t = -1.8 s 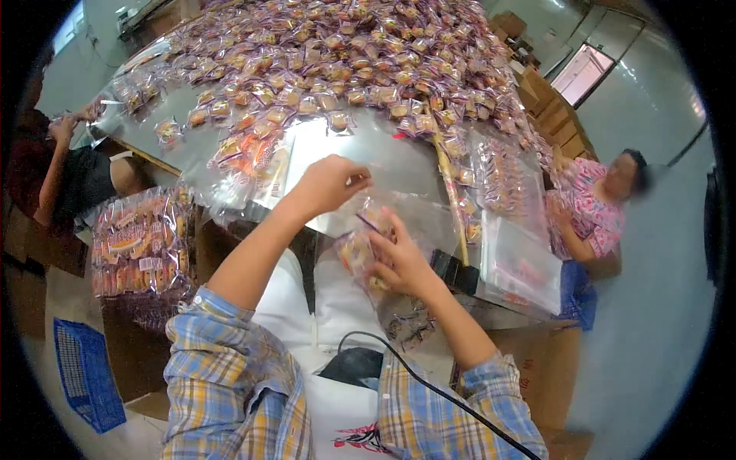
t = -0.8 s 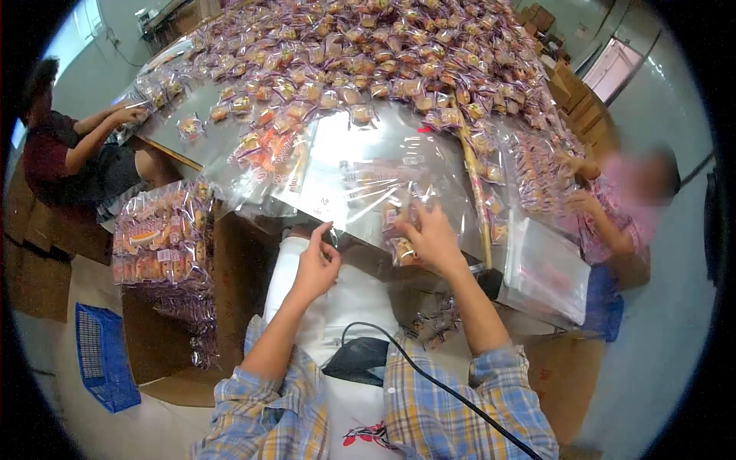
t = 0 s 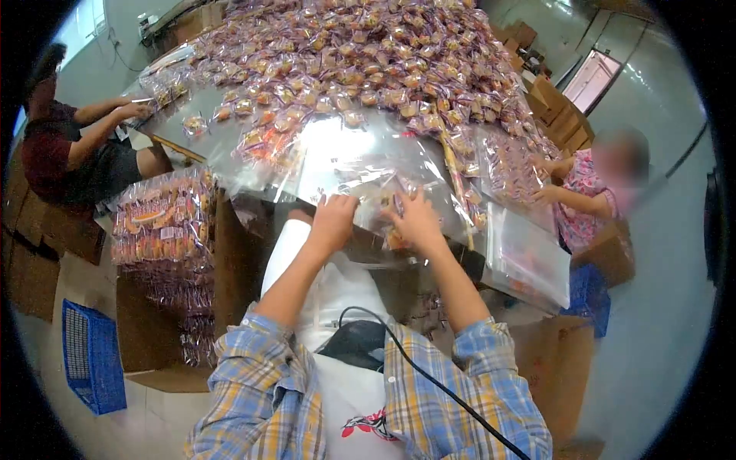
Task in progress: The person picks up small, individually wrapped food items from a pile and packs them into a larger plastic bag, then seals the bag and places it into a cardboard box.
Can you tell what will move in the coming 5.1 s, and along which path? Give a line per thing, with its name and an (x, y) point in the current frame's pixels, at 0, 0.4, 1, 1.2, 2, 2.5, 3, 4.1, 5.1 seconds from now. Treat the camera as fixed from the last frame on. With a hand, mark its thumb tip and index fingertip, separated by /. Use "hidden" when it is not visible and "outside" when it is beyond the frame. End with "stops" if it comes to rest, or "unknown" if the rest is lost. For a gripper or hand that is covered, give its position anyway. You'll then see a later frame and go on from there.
large clear printed plastic bag: (389, 201) (398, 182) (379, 173) (377, 174) (373, 173) (381, 166) (386, 168) (375, 173) (376, 170)
bunch of purple-wrapped snack cakes: (399, 216) (399, 194) (374, 176) (368, 172) (356, 171) (360, 157) (369, 148) (356, 164) (336, 144)
left hand: (350, 211)/(355, 204) (367, 200)/(374, 191) (354, 202)/(356, 194) (354, 207)/(356, 197) (345, 198)/(344, 188) (338, 197)/(337, 180) (339, 205)/(344, 193) (331, 166)/(311, 165) (336, 150)/(336, 137)
right hand: (384, 213)/(399, 191) (391, 191)/(406, 174) (364, 199)/(372, 168) (363, 187)/(371, 163) (355, 183)/(347, 159) (349, 162)/(355, 143) (364, 153)/(368, 130) (344, 165)/(355, 150) (339, 160)/(344, 139)

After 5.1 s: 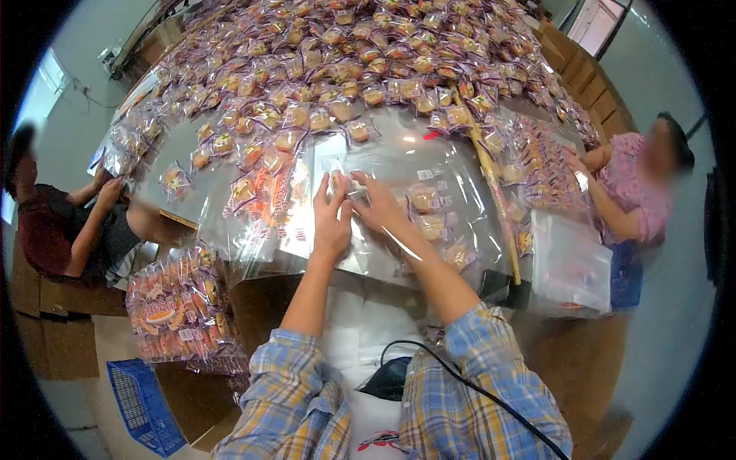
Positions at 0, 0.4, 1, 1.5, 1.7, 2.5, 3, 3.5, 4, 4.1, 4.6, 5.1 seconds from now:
large clear printed plastic bag: (403, 213) (399, 219) (393, 215) (396, 208) (394, 205) (411, 204) (407, 204) (404, 202) (413, 211) (420, 212) (412, 206) (407, 201)
bunch of purple-wrapped snack cakes: (345, 185) (336, 186) (344, 183) (337, 178) (336, 176) (361, 170) (353, 168) (356, 167) (373, 170) (378, 169) (370, 167) (362, 165)
left hand: (347, 199)/(343, 177) (352, 201)/(344, 181) (344, 199)/(332, 181) (345, 199)/(329, 176) (335, 189)/(311, 169) (361, 176)/(365, 160) (362, 186)/(363, 166) (353, 178)/(321, 155) (355, 173)/(331, 153) (363, 176)/(345, 158) (354, 183)/(337, 166) (357, 185)/(335, 166)
right hand: (353, 203)/(354, 173) (389, 212)/(392, 185) (353, 194)/(359, 175) (353, 194)/(355, 172) (355, 188)/(356, 167) (371, 185)/(370, 161) (412, 211)/(417, 190) (377, 176)/(383, 156) (387, 182)/(401, 166) (391, 181)/(409, 160) (378, 190)/(385, 162) (366, 180)/(366, 161)

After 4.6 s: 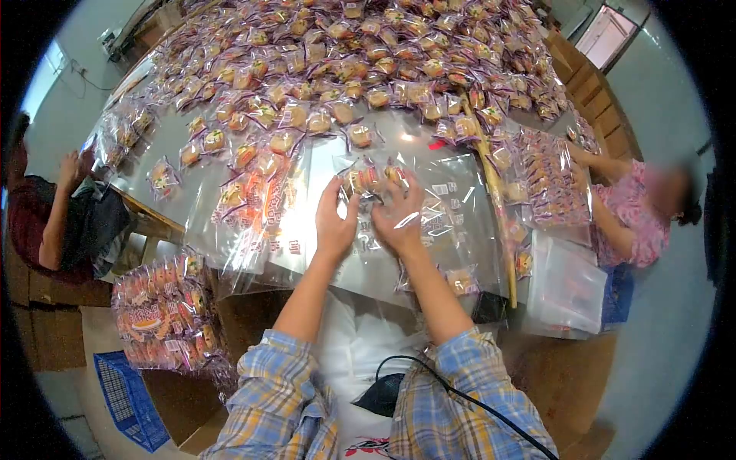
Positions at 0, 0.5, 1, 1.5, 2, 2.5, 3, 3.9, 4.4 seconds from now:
large clear printed plastic bag: (414, 224) (409, 218) (406, 219) (403, 214) stops
bunch of purple-wrapped snack cakes: (371, 179) (363, 176) (359, 176) (353, 173) (351, 174) (348, 174) (351, 167) (343, 170) (349, 167)
left hand: (353, 196)/(336, 175) (356, 197)/(334, 175) (350, 197)/(333, 174) (349, 196)/(330, 173) (344, 195)/(314, 174) (332, 194)/(309, 179) (342, 195)/(309, 175) (337, 196)/(318, 179) (338, 196)/(318, 177)
right hand: (378, 203)/(388, 175) (367, 192)/(368, 172) (359, 196)/(362, 174) (354, 193)/(354, 174) (349, 196)/(374, 160) (341, 201)/(368, 164) (343, 188)/(381, 155) (353, 187)/(360, 165) (367, 179)/(378, 161)

